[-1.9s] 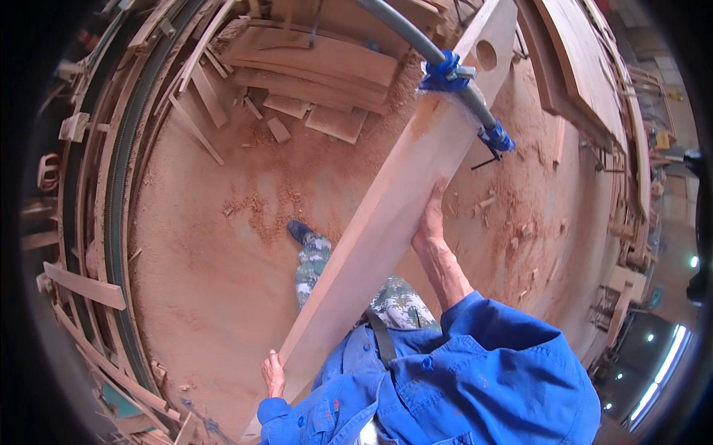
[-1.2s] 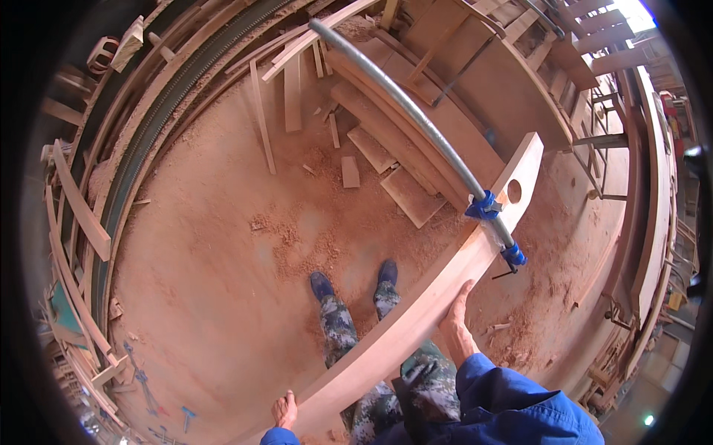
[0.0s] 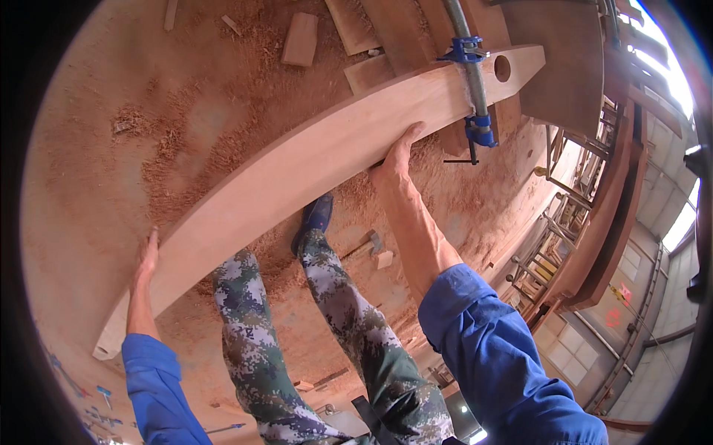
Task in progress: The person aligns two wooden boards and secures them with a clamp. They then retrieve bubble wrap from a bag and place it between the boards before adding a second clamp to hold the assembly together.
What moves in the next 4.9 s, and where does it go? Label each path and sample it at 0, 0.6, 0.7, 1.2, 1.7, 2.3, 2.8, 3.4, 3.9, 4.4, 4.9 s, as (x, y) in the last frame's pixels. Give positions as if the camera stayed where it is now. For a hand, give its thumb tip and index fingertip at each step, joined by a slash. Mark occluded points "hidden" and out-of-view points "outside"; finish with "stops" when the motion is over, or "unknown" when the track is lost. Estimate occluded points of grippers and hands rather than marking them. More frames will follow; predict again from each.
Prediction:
long tapered wooden boards with round hole: (284, 178) (318, 152) stops
pipe clamp with two blue jaws: (463, 39) (483, 15) stops
pipe clamp with blue and grey jaws: hidden hidden hidden hidden (600, 14) (600, 14) (600, 14) (600, 14) (599, 22) (597, 31) (594, 30)
left hand: (153, 230)/(155, 242) (205, 249)/(194, 240) (300, 290)/(281, 251) (615, 314)/(596, 269) (656, 295)/(641, 281) (687, 170)/(670, 151) (685, 154)/(677, 140) unknown
right hand: (423, 124)/(388, 124) (373, 194)/(334, 199) (371, 249)/(309, 240) (610, 314)/(623, 267) (498, 294)/(489, 300) (591, 192)/(581, 190) (621, 148)/(610, 147) (618, 104)/(605, 102) (587, 84)/(577, 81) (594, 101)/(592, 97) (583, 110)/(582, 109)

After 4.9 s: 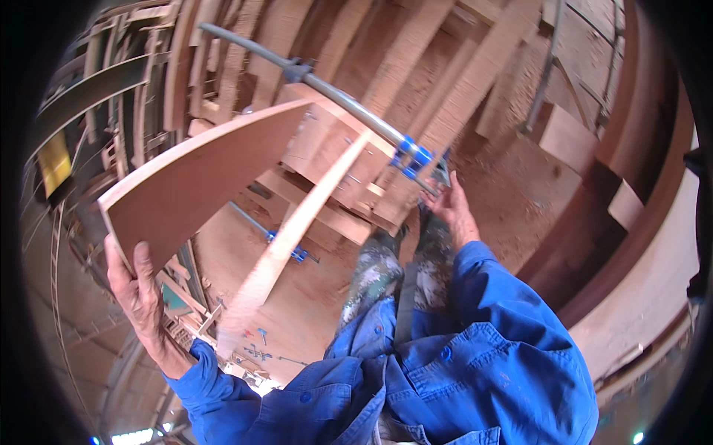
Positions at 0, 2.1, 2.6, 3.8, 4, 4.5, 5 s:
pipe clamp with blue and grey jaws: (317, 85) (339, 79) (335, 81) (329, 53) outside hidden (270, 238)
wooden block with two upright panels: (262, 184) (257, 155) (250, 169) (321, 193) (343, 157) (327, 78) (327, 78)
left hand: (135, 244)/(127, 219) (138, 201)/(127, 162) (142, 213)/(140, 187) (183, 225)/(162, 235) (200, 200)/(182, 218) (86, 306)/(71, 238) (233, 332)/(235, 319)
right hand: (452, 171)/(433, 178) (445, 183)/(427, 180) (440, 157)/(441, 156) (399, 97)/(416, 93) (428, 60)/(450, 64) (647, 340)/(694, 234) (316, 287)/(294, 264)

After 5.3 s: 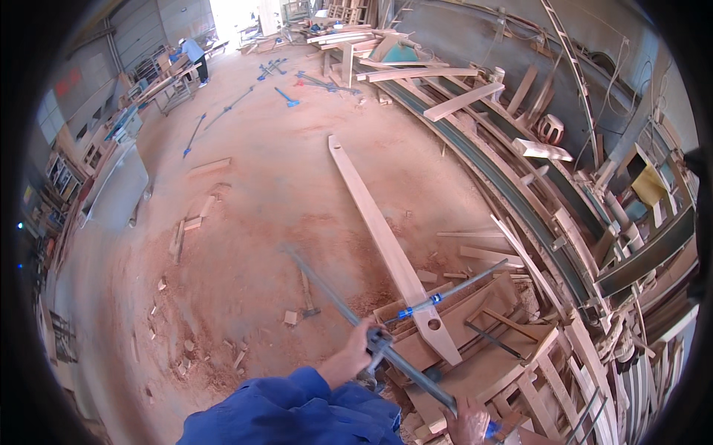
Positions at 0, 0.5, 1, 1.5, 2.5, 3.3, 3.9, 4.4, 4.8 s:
pipe clamp with blue and grey jaws: (384, 350) (291, 295) (295, 206) (381, 210) (427, 288) (429, 295) (426, 283) (426, 272) (425, 274)
left hand: (375, 316)/(381, 327) (263, 263)/(274, 271) (286, 183)/(292, 192) (397, 188)/(393, 202) (435, 288)/(438, 288) (439, 294)/(440, 295) (432, 282)/(434, 283) (429, 266)/(427, 271) (421, 272)/(417, 273)
right hand: (455, 408)/(461, 405) (449, 358)/(450, 346) (345, 326)/(352, 304) (352, 276)/(357, 286) (382, 301)/(381, 306) (385, 309)/(387, 313) (381, 296)/(382, 300) (384, 289)/(389, 296) (380, 290)/(384, 298)

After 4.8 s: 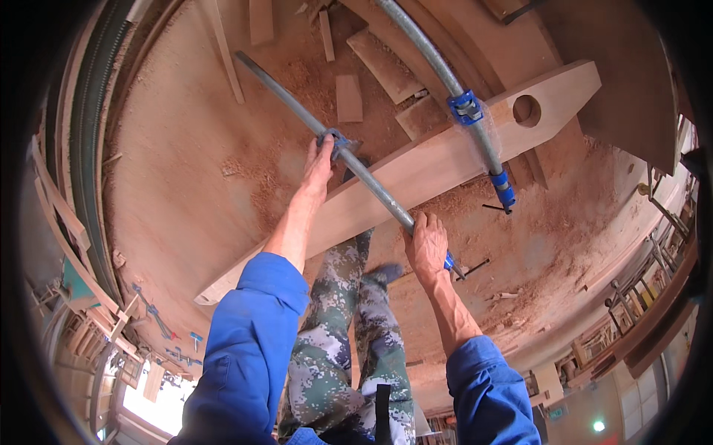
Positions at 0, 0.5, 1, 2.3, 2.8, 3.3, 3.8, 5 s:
pipe clamp with blue and grey jaws: (348, 156) (287, 63) (287, 63) (287, 63) (287, 63) hidden hidden hidden
left hand: (330, 138)/(330, 137) (268, 252)/(265, 236) (271, 296)/(271, 280) (577, 358)/(571, 355) (635, 381)/(638, 377) (678, 333)/(679, 335) unknown
right hand: (405, 230)/(420, 217) (374, 347)/(387, 326) (418, 427)/(413, 419) (507, 406)/(506, 403) (557, 378)/(555, 376) (619, 347)/(617, 346) (677, 309)/(675, 306) unknown

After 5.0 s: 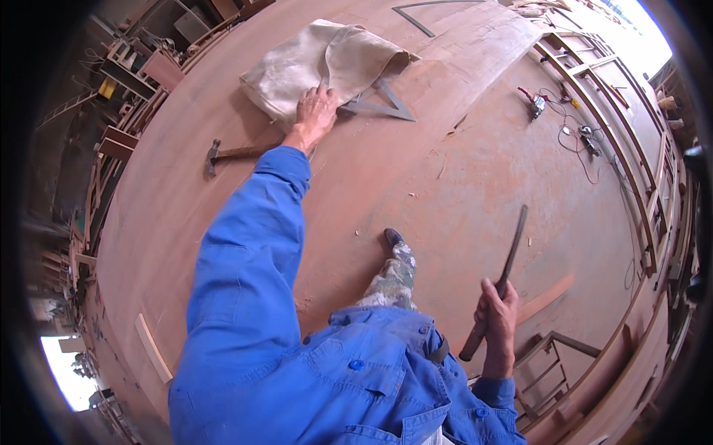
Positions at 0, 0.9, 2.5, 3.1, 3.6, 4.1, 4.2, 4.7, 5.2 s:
long chisel with wooden handle: (497, 291) (406, 93) (392, 77) hidden hidden hidden hidden hidden hidden
white canvas tool bag: (325, 69) (317, 64) (311, 85) (315, 84) (306, 86) (308, 89) (309, 89) (315, 80) (324, 71)
grey and orange work gloves: hidden (317, 78) (350, 69) (314, 88) (328, 75) (328, 75) (328, 75) (328, 75) hidden
left hand: (332, 114)/(331, 94) (268, 51)/(265, 50) (341, 100)/(350, 95) (287, 95)/(281, 98) (283, 89)/(278, 79) (283, 79)/(282, 73) (284, 77)/(283, 72) (283, 78)/(282, 75) (281, 96)/(277, 88)
right hand: (486, 280)/(489, 290) (391, 96)/(396, 106) (367, 78)/(373, 78) (359, 62)/(359, 66) (359, 79)/(361, 81) (355, 74)/(354, 76) (357, 78)/(357, 77) (328, 75)/(325, 78) (307, 100)/(302, 94)

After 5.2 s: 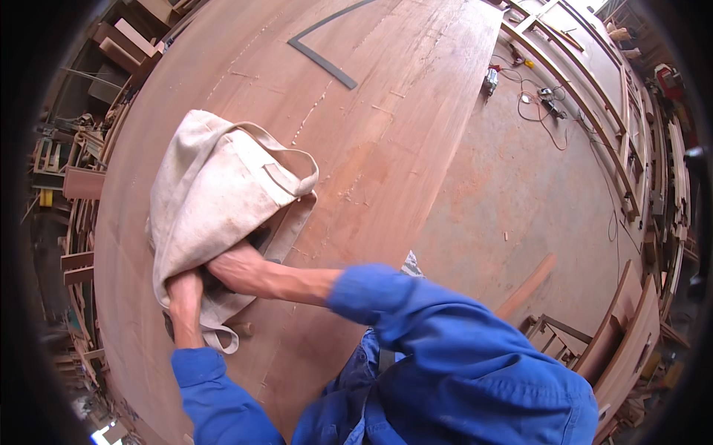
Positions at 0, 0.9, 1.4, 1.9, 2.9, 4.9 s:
left hand: (194, 256)/(186, 242) (599, 99)/(560, 69) (596, 51)/(584, 38) outside outside outside
right hand: (223, 273)/(214, 261) (618, 131)/(579, 95) (594, 39)/(574, 25) outside outside outside

